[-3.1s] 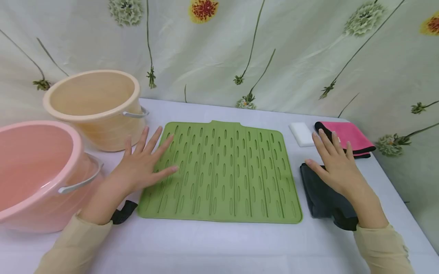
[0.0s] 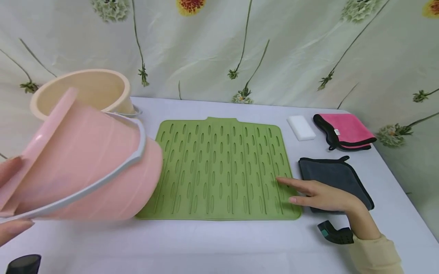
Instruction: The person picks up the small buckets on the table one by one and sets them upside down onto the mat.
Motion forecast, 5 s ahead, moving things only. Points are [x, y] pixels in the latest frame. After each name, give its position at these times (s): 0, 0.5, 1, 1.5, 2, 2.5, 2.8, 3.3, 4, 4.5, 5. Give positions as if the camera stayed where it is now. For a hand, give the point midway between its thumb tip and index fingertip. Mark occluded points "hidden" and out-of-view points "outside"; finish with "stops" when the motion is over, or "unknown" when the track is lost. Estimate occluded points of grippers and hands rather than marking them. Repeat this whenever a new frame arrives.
pink plastic bucket: hidden [177, 148] [228, 172] [235, 176] [234, 177] [235, 176] [236, 173] [251, 169] [260, 163] [271, 140] [268, 136]
right hand: [275, 189] [275, 189] [276, 174] [269, 170] [267, 170] [267, 166] [269, 162] [274, 155] [268, 129] [274, 98] [268, 94]

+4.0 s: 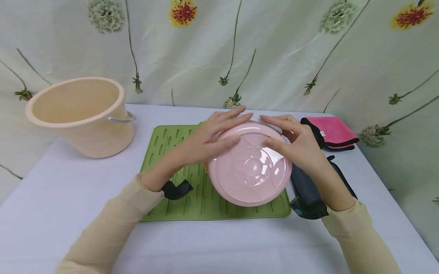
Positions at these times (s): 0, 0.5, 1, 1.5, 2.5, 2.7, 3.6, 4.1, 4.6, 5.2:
pink plastic bucket: [248, 161] [260, 140] [257, 138] [254, 137] stops
left hand: [238, 127] [248, 100] [246, 97] [241, 96] [232, 97] [218, 94] [85, 101] [48, 93] [89, 104] [107, 112]
right hand: [255, 129] [260, 101] [256, 98] [251, 97] [255, 93] [259, 95] [271, 119] [278, 134] [265, 178] [251, 203]

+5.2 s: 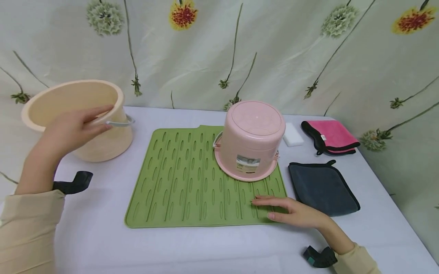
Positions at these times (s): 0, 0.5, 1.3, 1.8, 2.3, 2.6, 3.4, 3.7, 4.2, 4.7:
cream plastic bucket: [81, 120] [79, 120] [103, 112] [131, 119] [174, 147] [184, 156] [187, 167] [192, 168] [191, 162] [186, 159]
left hand: [105, 116] [97, 112] [65, 90] [85, 96] [119, 118] [126, 124] [139, 120] [140, 140] [175, 199] [167, 186]

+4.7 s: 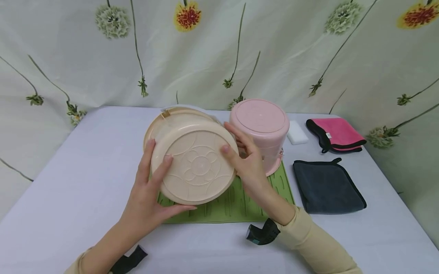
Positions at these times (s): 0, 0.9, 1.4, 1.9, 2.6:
cream plastic bucket: [191, 156] [176, 136] [177, 130] [177, 134] hidden
left hand: [173, 182] [149, 133] [149, 115] [152, 117] unknown
right hand: [216, 135] [188, 129] [181, 112] [182, 112] unknown

